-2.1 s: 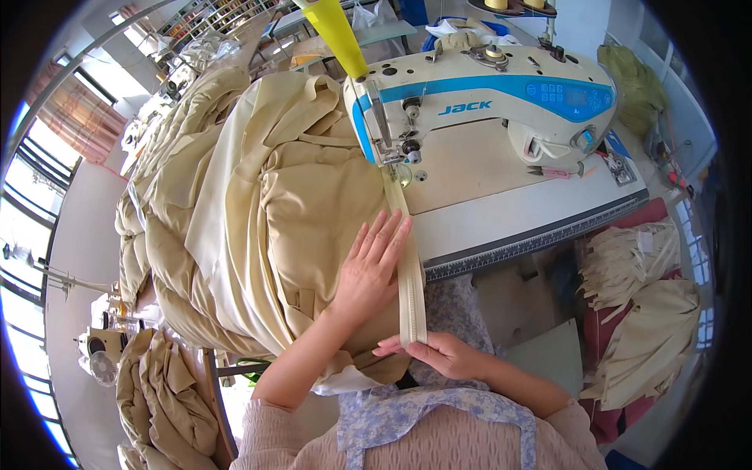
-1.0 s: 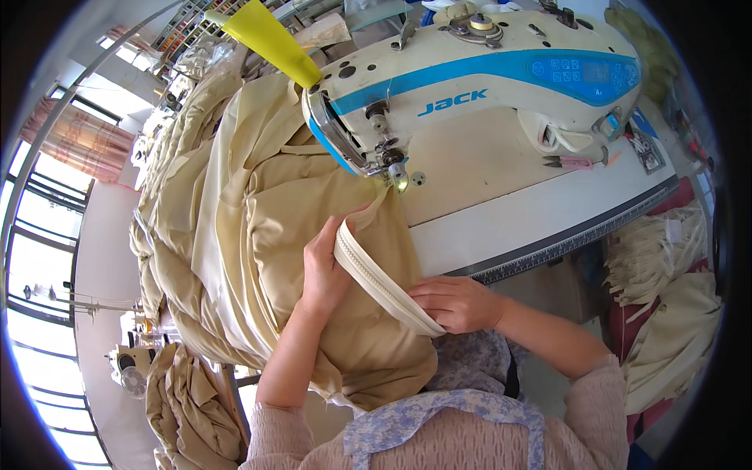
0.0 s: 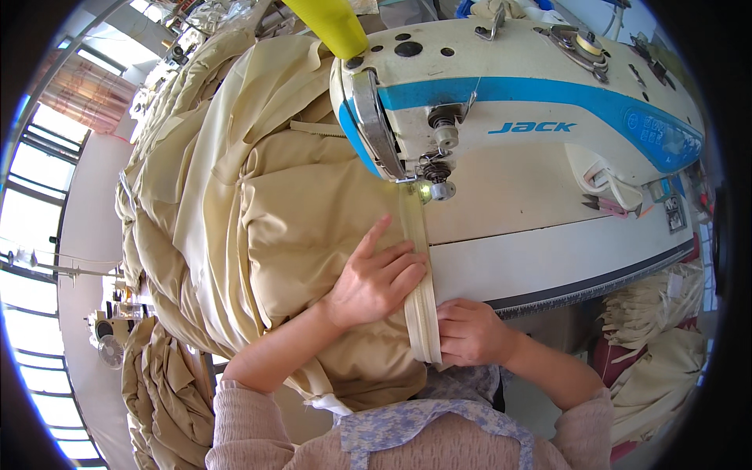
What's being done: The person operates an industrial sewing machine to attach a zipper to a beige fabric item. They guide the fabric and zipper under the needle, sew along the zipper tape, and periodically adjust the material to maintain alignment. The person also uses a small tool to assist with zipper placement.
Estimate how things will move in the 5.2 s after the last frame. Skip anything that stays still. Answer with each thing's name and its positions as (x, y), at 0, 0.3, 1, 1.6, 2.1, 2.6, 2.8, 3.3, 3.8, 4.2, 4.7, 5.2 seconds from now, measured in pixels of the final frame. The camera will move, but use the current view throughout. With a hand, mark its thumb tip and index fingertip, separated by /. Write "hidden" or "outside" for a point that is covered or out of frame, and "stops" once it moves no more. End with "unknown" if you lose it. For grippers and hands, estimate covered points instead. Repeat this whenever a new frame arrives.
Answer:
beige padded jacket: (294, 217) (298, 215) (298, 215) (293, 218) (296, 220) (294, 202) (287, 194) (281, 233) (257, 275) (278, 224) (302, 184) (213, 206)
cream zipper: (418, 276) (420, 270) (385, 286) (411, 279) (417, 278) (417, 258) (421, 252) (439, 244) (427, 269) stops
left hand: (411, 277)/(413, 271) (408, 257)/(410, 251) (394, 274)/(400, 246) (398, 278)/(412, 262) (411, 271)/(415, 259) (409, 231)/(412, 221) (414, 216)/(413, 204) (272, 355)/(286, 351) (291, 270)/(277, 241) (274, 421)/(287, 405) (267, 83)/(223, 90) unknown
right hand: (437, 350)/(432, 342) (433, 326)/(430, 317) (425, 339)/(413, 322) (437, 337)/(428, 328) (441, 341)/(437, 335) (433, 307)/(429, 298) (428, 279)/(424, 270) (385, 357)/(422, 337) (352, 464)/(338, 451) (369, 371)/(358, 355) (374, 354)/(357, 345) (371, 342)/(345, 330)

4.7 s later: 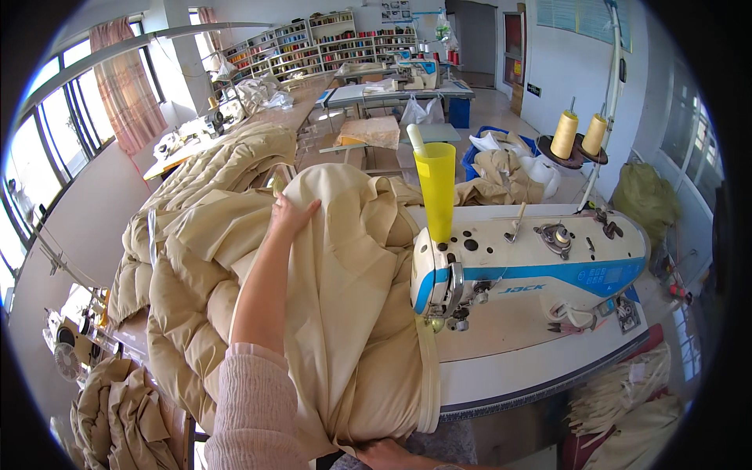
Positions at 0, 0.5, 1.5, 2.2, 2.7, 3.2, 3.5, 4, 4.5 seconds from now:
beige padded jacket: (329, 300) (279, 297) (296, 329) (300, 344) (306, 347) (307, 353) (309, 355) (318, 362) (330, 355)
cream zipper: (430, 374) (430, 374) (430, 374) (430, 374) (430, 374) (444, 384) (460, 410) (432, 390) (421, 388)
left hand: (319, 202)/(276, 190) (29, 230)/(47, 201) (160, 230)/(156, 227) (346, 315)/(356, 296) (402, 402)/(424, 378) (395, 420)/(414, 406) (397, 412)/(414, 395) (402, 365)/(422, 346) (406, 363)/(418, 348)
right hand: (359, 453)/(344, 444) (363, 441)/(341, 428) (365, 460)/(352, 451) outside (386, 463)/(384, 462) (443, 427)/(461, 402) (450, 439)/(432, 438) (446, 416)/(437, 405) (434, 417)/(428, 409)

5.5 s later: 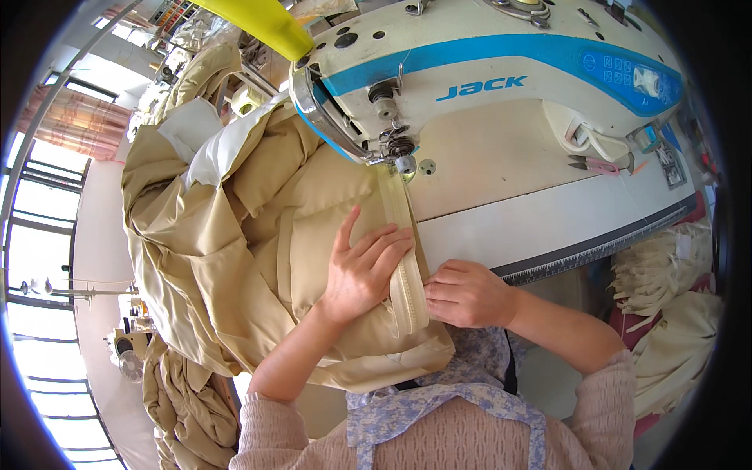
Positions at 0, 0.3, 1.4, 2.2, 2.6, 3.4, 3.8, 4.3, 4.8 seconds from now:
beige padded jacket: (273, 247) (271, 248) (277, 242) (273, 238) (269, 244) (284, 269) (287, 265) (266, 248) (268, 248)
cream zipper: (403, 258) (328, 242) (401, 239) (389, 230) (388, 244) (409, 295) (409, 282) (405, 274) (383, 269)
left hand: (401, 259)/(404, 244) (349, 219)/(349, 186) (396, 245)/(401, 225) (398, 235)/(402, 211) (398, 239)/(400, 228) (407, 343)/(436, 328) (283, 273)/(263, 243) (371, 281)/(390, 252) (379, 272)/(389, 245)
right hand: (429, 308)/(422, 301) (430, 312)/(420, 304) (422, 310)/(420, 302) (424, 288)/(410, 285) (425, 303)/(403, 293) (425, 363)/(416, 356) (428, 363)/(418, 355) (401, 358)/(396, 355) (421, 368)/(424, 354)

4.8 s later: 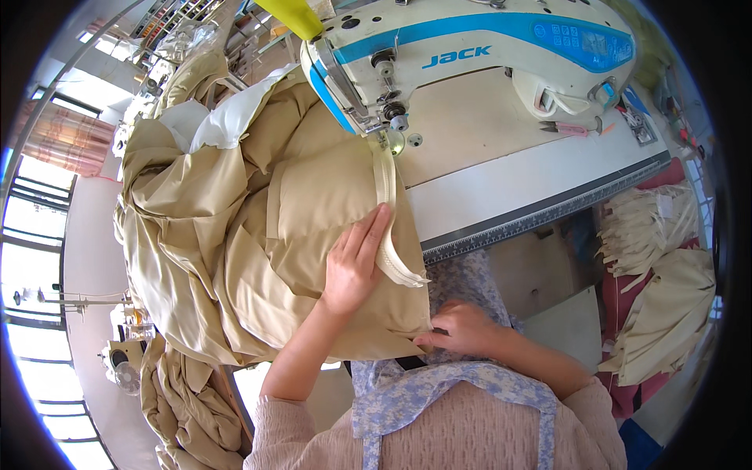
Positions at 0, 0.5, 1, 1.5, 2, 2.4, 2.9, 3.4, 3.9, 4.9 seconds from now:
beige padded jacket: (270, 223) (275, 219) (277, 214) (272, 211) (266, 205) (270, 197) stops
cream zipper: (387, 223) (360, 229) (403, 221) (410, 218) (402, 199) (388, 183) (395, 191) (390, 180) stops
left hand: (380, 238)/(389, 207) (365, 213)/(360, 188) (399, 234)/(399, 225) (404, 241)/(405, 226) (390, 198)/(390, 183) (380, 224)/(386, 209) (394, 231)/(401, 215) (382, 213)/(395, 189) (399, 231)/(401, 204) (387, 231)/(396, 211)
right hand: (426, 340)/(428, 326) (424, 277)/(411, 264) (432, 279)/(435, 275) (434, 282)/(427, 275) (420, 247)/(402, 236) (426, 292)/(409, 283) (428, 291)/(411, 281) (418, 269)/(404, 260) (424, 274)/(406, 264) (429, 263)/(413, 251)

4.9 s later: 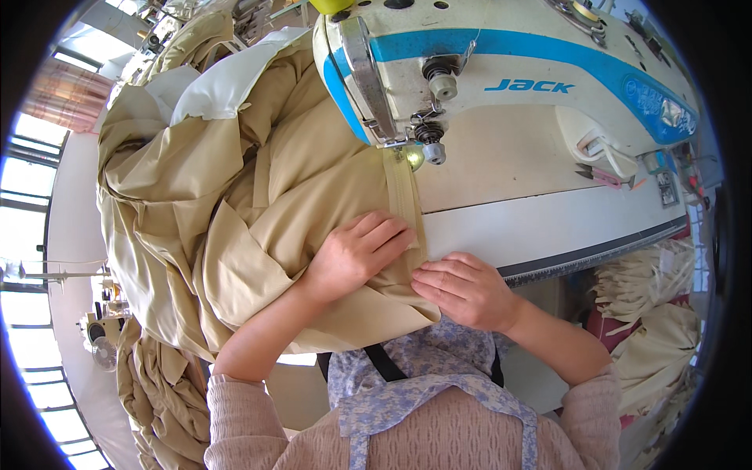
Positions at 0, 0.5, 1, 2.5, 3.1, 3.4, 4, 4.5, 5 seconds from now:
beige padded jacket: (256, 194) (254, 191) (242, 188) (220, 184) (223, 179) (223, 186) (204, 224) (195, 245) (234, 271)
cream zipper: (403, 197) (401, 193) (391, 182) (385, 170) (384, 165) (383, 166) (353, 125) (357, 186) (405, 277)
left hand: (390, 253)/(405, 234) (394, 258)/(410, 234) (391, 229)/(406, 206) (378, 180)/(388, 170) (374, 166)/(379, 156) (373, 161)/(377, 152) (292, 127)/(287, 113) (346, 131)/(343, 104) (410, 265)/(431, 252)
right hand: (431, 294)/(417, 281) (425, 305)/(411, 294) (421, 278)/(408, 265) (415, 229)/(409, 222) (411, 215)/(405, 206) (414, 211)/(408, 204) (415, 225)/(408, 218) (383, 308)/(358, 293) (501, 300)/(503, 291)

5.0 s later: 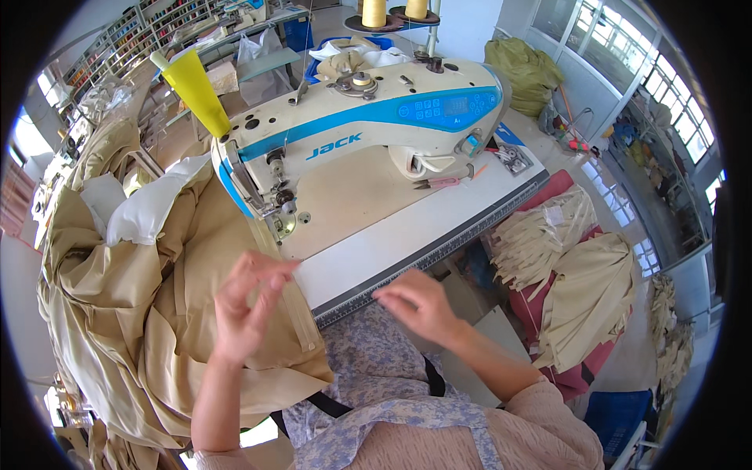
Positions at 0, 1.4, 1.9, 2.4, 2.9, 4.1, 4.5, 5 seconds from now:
beige padded jacket: (176, 305) (159, 313) (168, 320) (167, 319) (164, 323) (170, 314) stops
cream zipper: (286, 288) (268, 262) (272, 259) (271, 259) (267, 263) (283, 274) (282, 282) (280, 273)
thin orange and white marking pen: (481, 170) (376, 259) (258, 281) (253, 291) (274, 299) hidden (287, 278) (259, 281)
left hand: (285, 278)/(296, 267) (290, 327)/(284, 302) (294, 337)/(286, 312) (293, 340)/(283, 314) (287, 341)/(282, 320) (275, 286)/(274, 269) (287, 332)/(284, 306) (288, 332)/(286, 309)
right hand: (381, 299)/(379, 292) (406, 233)/(397, 254) (280, 283)/(283, 287) (278, 294)/(282, 294) (316, 290)/(303, 293) (326, 385)/(306, 380) (311, 268)/(308, 285) (278, 284)/(284, 288)

